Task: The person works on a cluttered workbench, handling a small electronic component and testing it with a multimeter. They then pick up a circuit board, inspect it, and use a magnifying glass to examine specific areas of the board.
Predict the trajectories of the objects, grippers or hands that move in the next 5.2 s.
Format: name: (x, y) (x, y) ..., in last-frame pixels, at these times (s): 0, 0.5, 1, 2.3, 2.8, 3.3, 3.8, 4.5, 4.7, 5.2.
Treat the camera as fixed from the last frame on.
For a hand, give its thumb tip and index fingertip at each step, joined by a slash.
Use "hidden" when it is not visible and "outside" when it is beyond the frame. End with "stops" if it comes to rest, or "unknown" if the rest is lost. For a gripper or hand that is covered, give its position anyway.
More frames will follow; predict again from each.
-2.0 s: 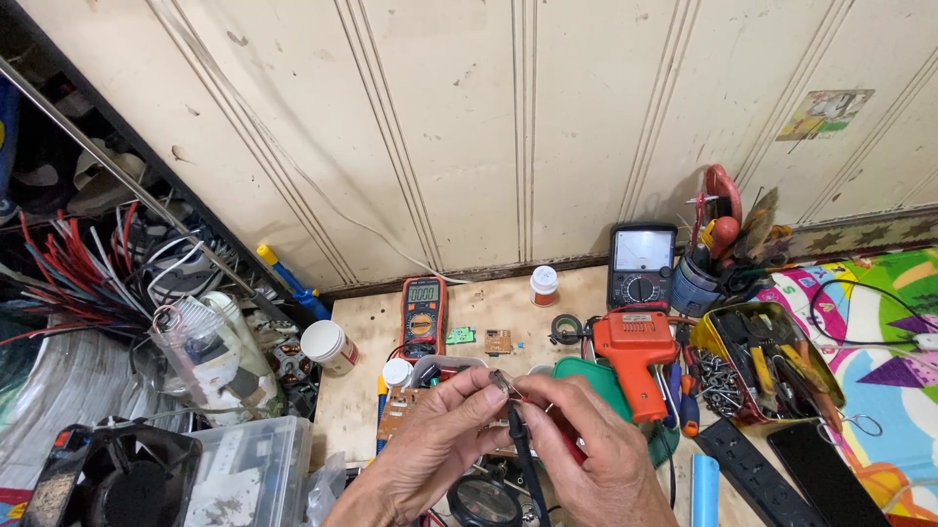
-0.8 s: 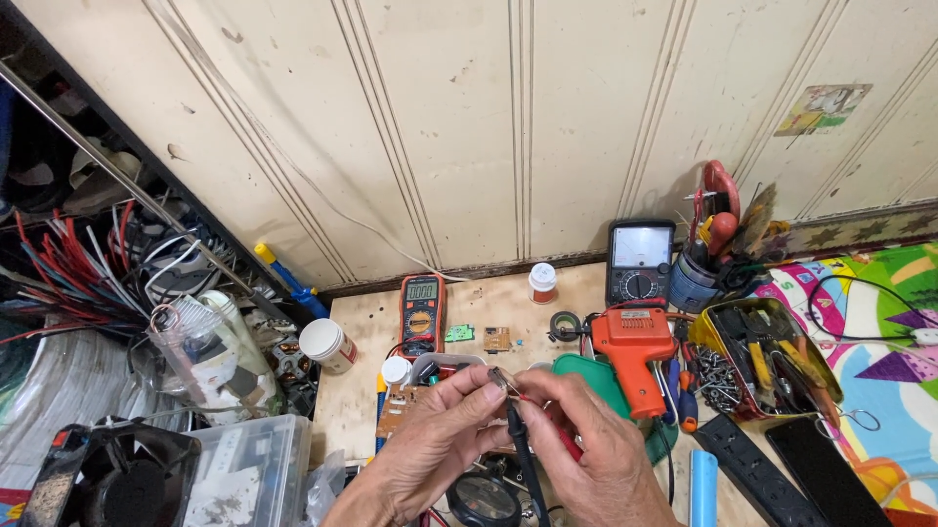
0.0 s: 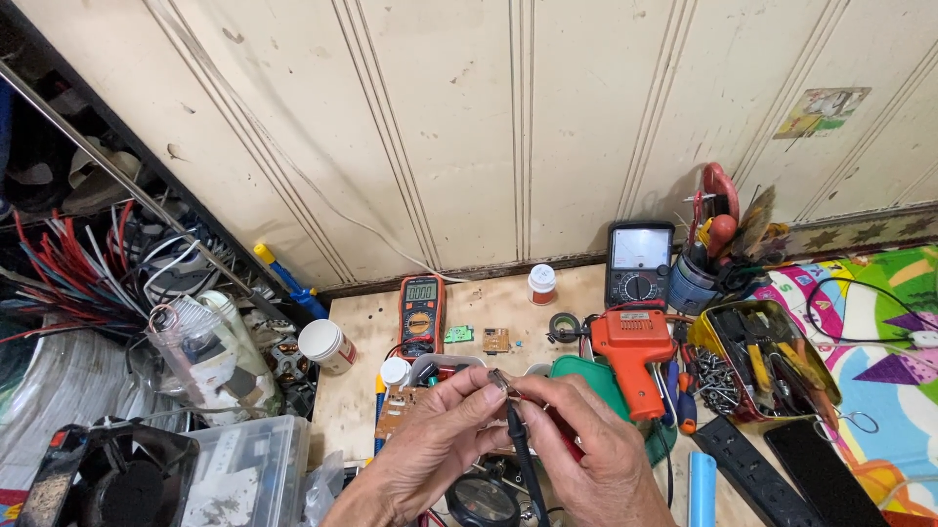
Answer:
small electronic component: (498, 379) (498, 378) (497, 374) (519, 379) (497, 391) (490, 382) (504, 368) (494, 375) stops
black multimeter probe: (523, 446) (524, 445) (524, 441) (604, 381) (546, 432) hidden hidden hidden hidden hidden
left hand: (494, 394)/(500, 390) (491, 394)/(498, 386) (490, 392)/(498, 377) (513, 396)/(520, 391) (486, 406)/(496, 409) (469, 402)/(478, 405) (491, 398)/(490, 389) (472, 397)/(475, 376) (470, 398)/(472, 379) (477, 401)/(460, 387)
right hand: (525, 420)/(516, 389) (529, 418)/(518, 389) (529, 409)/(518, 386) (606, 391)/(613, 377) (558, 355)/(561, 345) (508, 376)/(495, 372) (526, 364)/(511, 356) (520, 384)/(504, 367) (512, 399)/(499, 371) (514, 399)/(508, 370)

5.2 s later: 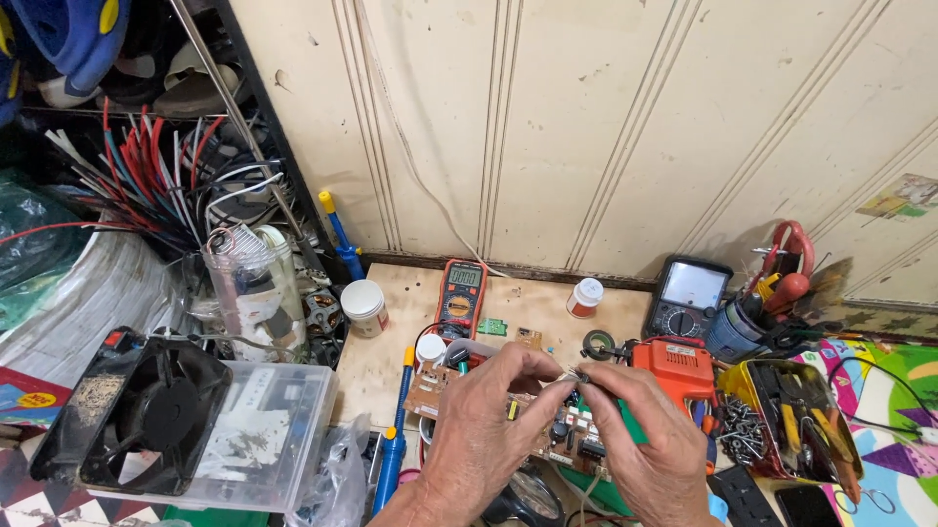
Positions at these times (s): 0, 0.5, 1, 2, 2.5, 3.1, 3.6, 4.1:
left hand: (562, 396)/(549, 378) (564, 396)/(553, 371) (562, 398)/(562, 381) (559, 403)/(561, 353) (559, 400)/(558, 375) (562, 404)/(557, 386) (553, 410)/(554, 372) (561, 407)/(553, 387)

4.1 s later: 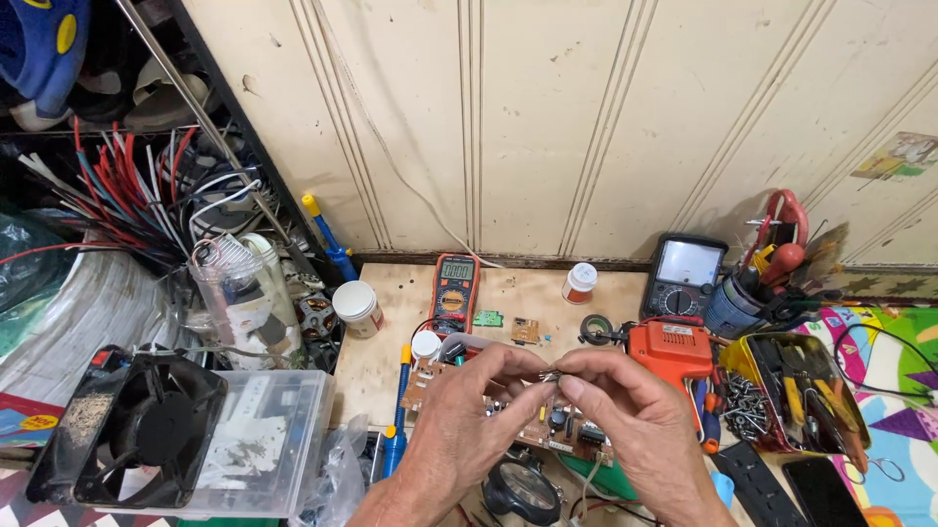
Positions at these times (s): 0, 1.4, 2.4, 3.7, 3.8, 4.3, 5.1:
left hand: (547, 397)/(539, 378) (541, 392)/(544, 366) (545, 384)/(551, 362) (519, 365)/(536, 368) (519, 367)/(535, 368) (532, 383)/(538, 375) (529, 383)/(533, 377)
right hand: (572, 392)/(560, 368) (567, 398)/(560, 369) (571, 394)/(569, 368) (557, 397)/(550, 378) stops

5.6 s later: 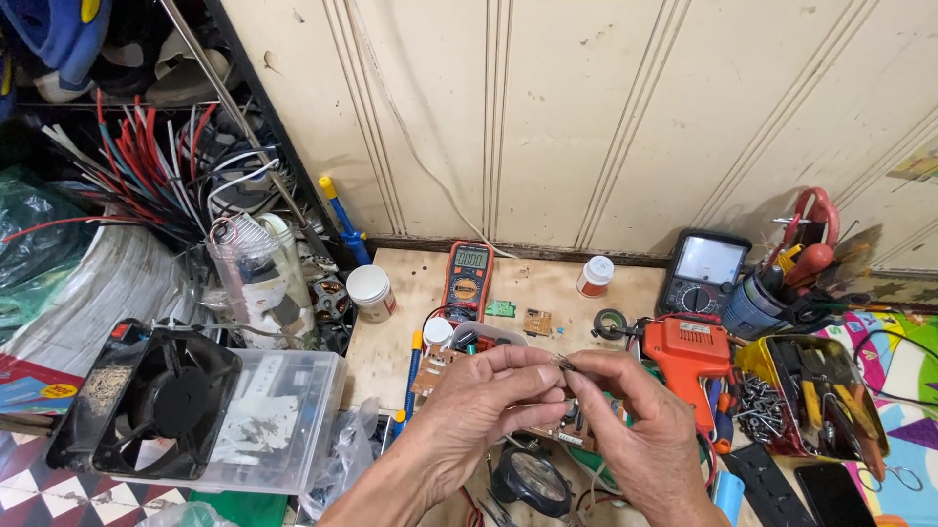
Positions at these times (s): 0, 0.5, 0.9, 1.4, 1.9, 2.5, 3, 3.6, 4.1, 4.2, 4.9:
small electronic component: (563, 365) (565, 368) (564, 370) (562, 371) (568, 359) (577, 361) (583, 374) (585, 384) (583, 383) (584, 381) hidden
left hand: (549, 373)/(555, 367) (550, 377)/(556, 368) (549, 371)/(554, 371) (545, 367)/(550, 369) (549, 362)/(555, 361) (561, 375)/(563, 367) (571, 400)/(573, 362) (572, 408)/(582, 378) (571, 404)/(581, 376) (571, 405)/(579, 374) (504, 367)/(515, 344)
right hand: (574, 393)/(571, 370) (576, 393)/(570, 372) (574, 394)/(568, 372) (571, 397)/(566, 372) (580, 387)/(575, 356) (590, 386)/(584, 358) (598, 400)/(590, 377) (604, 408)/(589, 376) (609, 397)/(587, 376) (608, 395)/(592, 369) (660, 406)/(656, 398)

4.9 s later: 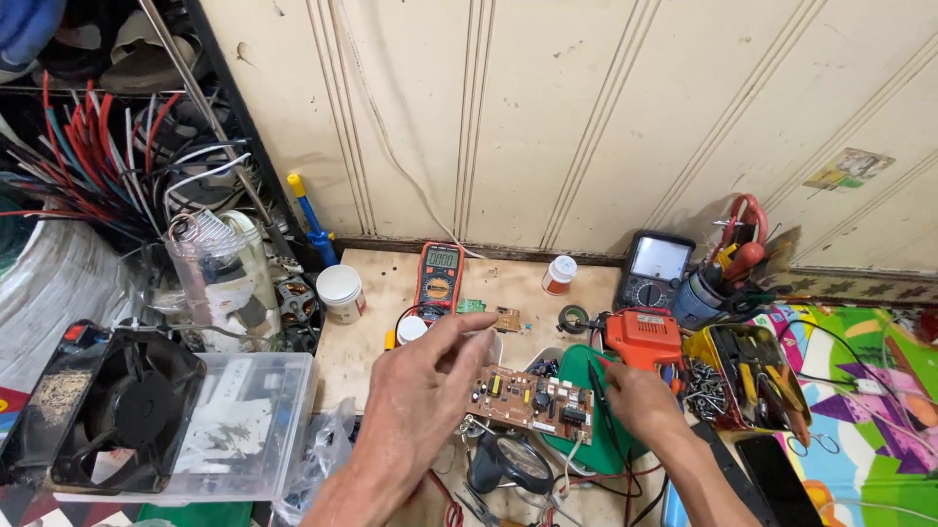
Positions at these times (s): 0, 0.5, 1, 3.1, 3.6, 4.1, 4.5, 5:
magnifying glass on helping-hands stand: (509, 463) (509, 463) (509, 463) (503, 248) (513, 253) stops
long brown circuit board: (495, 394) (495, 394) (495, 394) (495, 394) (495, 394) (467, 374) (502, 323) (515, 313)
right hand: (615, 392)/(612, 385) (682, 376)/(691, 399) (662, 402)/(665, 402) (514, 223)/(513, 218) (526, 312)/(529, 291) (513, 422)/(502, 355) (506, 401)/(551, 327) (524, 394)/(557, 319)

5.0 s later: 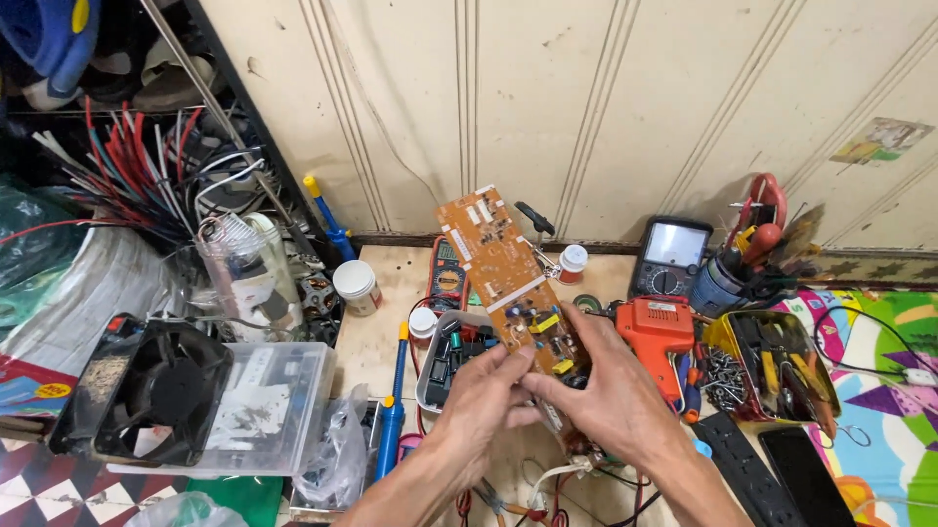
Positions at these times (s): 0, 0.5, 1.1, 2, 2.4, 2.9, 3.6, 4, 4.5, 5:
long brown circuit board: (519, 305) (492, 290) (480, 306) (480, 307) (483, 308) (490, 309) (499, 307) (502, 307) (501, 308) (507, 315)
left hand: (527, 353)/(543, 358) (484, 324)/(501, 325) (484, 338)/(497, 333) (485, 338)/(499, 336) (483, 339)/(497, 341) (503, 354)/(508, 338) (519, 375)/(508, 337) (517, 382)/(510, 338) (520, 380)/(512, 337) (512, 369)/(515, 348)
right hand: (532, 385)/(566, 309) (607, 342)/(587, 337) (591, 347)/(572, 345) (590, 349)/(569, 348) (586, 352)/(565, 350) (581, 360)/(567, 352) (575, 360)/(563, 359) (573, 361)/(567, 372) (571, 363)/(569, 377) (573, 361)/(568, 368)

